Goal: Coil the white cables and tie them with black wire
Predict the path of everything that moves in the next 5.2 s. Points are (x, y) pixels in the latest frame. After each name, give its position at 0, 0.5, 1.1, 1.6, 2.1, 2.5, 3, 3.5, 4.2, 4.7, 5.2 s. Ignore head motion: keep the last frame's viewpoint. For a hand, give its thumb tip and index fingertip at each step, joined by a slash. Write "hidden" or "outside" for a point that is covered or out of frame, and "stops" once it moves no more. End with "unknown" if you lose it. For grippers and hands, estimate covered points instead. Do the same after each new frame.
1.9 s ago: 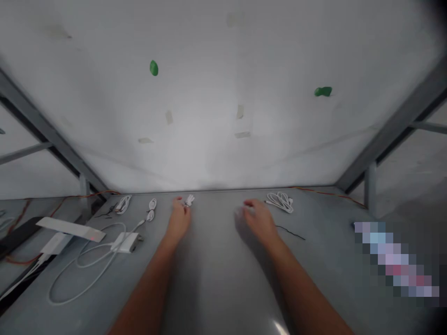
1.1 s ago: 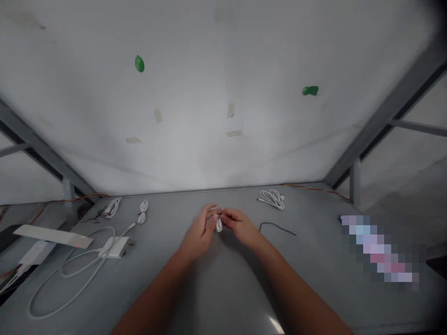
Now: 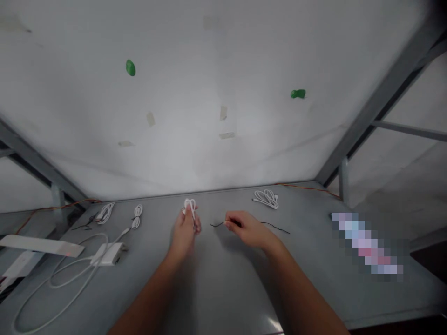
white cable: (189, 209) (212, 216) (257, 200) stops
white cable: (137, 217) (137, 217) (138, 211) (205, 210) (217, 214) (216, 214) (211, 212) (213, 215) (213, 215) (211, 221) (211, 219)
black wire tie: (221, 223) (268, 242) stops
black wire tie: hidden hidden hidden (202, 212) (213, 215) (215, 218) (216, 218) (215, 216) (218, 215) (216, 219) (218, 219)
left hand: (190, 205)/(198, 210) (210, 215)/(215, 214) (147, 217)/(141, 210) (203, 210)/(198, 205) (215, 216)/(211, 209) (216, 216)/(215, 214) (218, 218)/(218, 211) (217, 217)/(218, 211) (210, 212)/(211, 207) (218, 218)/(218, 220) (206, 211)/(211, 213)
right hand: (227, 223)/(234, 231) (252, 203)/(252, 205) (260, 203)/(258, 199) (218, 219)/(216, 224) (217, 210)/(217, 219) (217, 217)/(216, 217) (218, 215)/(215, 214) (217, 217)/(218, 217) (224, 218)/(220, 220) (219, 224)/(216, 227) (223, 227)/(218, 227)

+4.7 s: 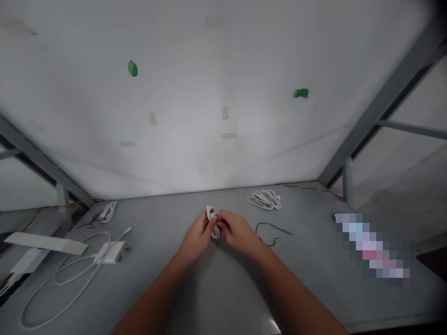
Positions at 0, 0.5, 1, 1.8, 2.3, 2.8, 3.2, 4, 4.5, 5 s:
white cable: (212, 221) (211, 219) (216, 220) (186, 212) (204, 214) (213, 218) (216, 219) (212, 224) (205, 210) (200, 207)
black wire tie: (272, 226) (272, 226) (272, 226) (301, 214) (296, 213) stops
black wire tie: (217, 220) (219, 220) (221, 222) (265, 226) (277, 226) stops
left hand: (219, 219)/(219, 220) (208, 212)/(212, 213) (226, 232)/(224, 218) (189, 206)/(191, 209) (205, 209)/(210, 211) (214, 213)/(215, 215) (214, 215)/(218, 214) (210, 220)/(207, 215) (146, 208)/(144, 207) (120, 210)/(114, 213)
right hand: (220, 224)/(217, 227) (224, 227)/(219, 228) (219, 222)/(221, 227) (274, 231)/(279, 236) (215, 216)/(215, 224) (214, 213)/(215, 219) (215, 213)/(218, 219) (217, 220)/(217, 218) (266, 192)/(267, 194) (289, 185)/(293, 192)

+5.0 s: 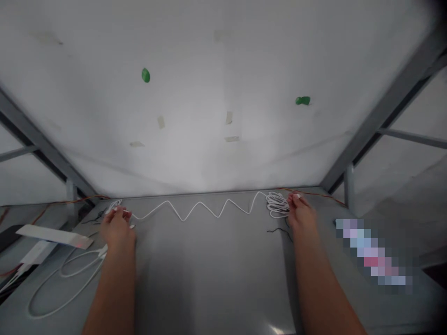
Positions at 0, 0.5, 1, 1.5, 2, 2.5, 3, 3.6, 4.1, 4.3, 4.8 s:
white cable: (203, 207) (214, 208) (210, 207) (208, 208) (213, 216) (219, 224) (218, 221) (217, 223) (223, 221) (220, 218) (214, 213)
black wire tie: (278, 229) (278, 229) (278, 229) (278, 229) (278, 229) (278, 229) (278, 229) (278, 229) (278, 229) (274, 228) (267, 227)
left hand: (126, 206)/(120, 209) (206, 214)/(204, 214) (210, 217)/(207, 220) (212, 217)/(207, 221) (191, 204)/(189, 207) (195, 213)/(197, 218) (214, 216)/(218, 220) (215, 214)/(219, 216) (218, 215)/(222, 218) (214, 212)/(218, 217) (209, 210)/(212, 211)
right hand: (291, 189)/(295, 196) (230, 210)/(230, 209) (223, 219)/(222, 218) (223, 219)/(222, 218) (233, 207)/(234, 207) (238, 219)/(242, 219) (214, 223)/(215, 217) (221, 209)/(215, 219) (225, 207)/(224, 217) (247, 216)/(246, 216) (275, 233)/(271, 232)

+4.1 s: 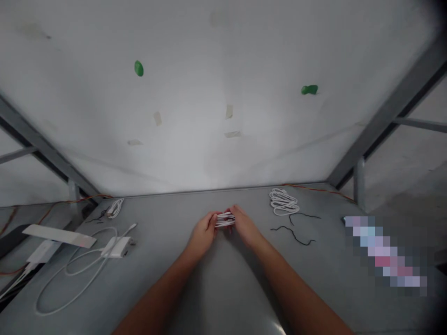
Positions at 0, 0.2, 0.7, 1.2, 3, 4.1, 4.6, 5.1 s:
white cable: (224, 220) (222, 217) (215, 212) (217, 213) (213, 214) hidden (215, 217) (212, 218)
black wire tie: (282, 227) (279, 227) (270, 226) (266, 226) (205, 213) hidden hidden (212, 218)
left hand: (219, 214)/(224, 217) (215, 211)/(219, 216) (210, 209)/(213, 210) (213, 212)/(216, 210) unknown
right hand: (227, 206)/(226, 215) (250, 214)/(249, 214) (279, 231)/(274, 230) (277, 228)/(274, 229) (215, 224)/(209, 226) (222, 223)/(211, 224) (220, 216)/(214, 222) (219, 219)/(213, 224)

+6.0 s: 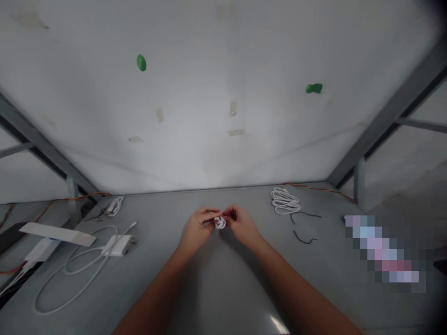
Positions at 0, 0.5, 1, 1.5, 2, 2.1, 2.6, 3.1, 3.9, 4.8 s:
white cable: (220, 221) (219, 221) (222, 215) (221, 210) stops
left hand: (219, 221)/(224, 217) (222, 215)/(224, 219) (221, 222)/(227, 217) (210, 219)/(216, 207) (207, 214)/(204, 203) stops
right hand: (223, 217)/(224, 215) (223, 216)/(224, 217) (224, 215)/(226, 214) (233, 212)/(230, 201) stops

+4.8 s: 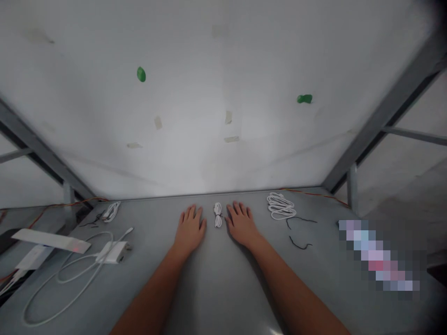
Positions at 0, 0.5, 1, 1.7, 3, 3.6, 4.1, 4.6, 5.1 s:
white cable: (282, 213) (282, 213) (261, 211) (203, 223) (216, 224) (206, 207) (208, 212) (213, 211) (213, 212)
white cable: (218, 215) (218, 215) (201, 207) (155, 213) stops
left hand: (204, 219)/(201, 209) (205, 219)/(204, 208) (208, 224)/(210, 214) (200, 222)/(195, 214) (209, 225)/(209, 216) (137, 207)/(126, 203) (160, 201)/(155, 197) (210, 221)/(213, 219) (211, 221)/(212, 219)
right hand: (227, 217)/(229, 206) (239, 215)/(247, 203) (237, 221)/(246, 214) (212, 230)/(210, 225) (216, 222)/(219, 218) (297, 194)/(290, 196) (266, 191)/(263, 194) (221, 221)/(218, 220) (221, 221)/(219, 219)

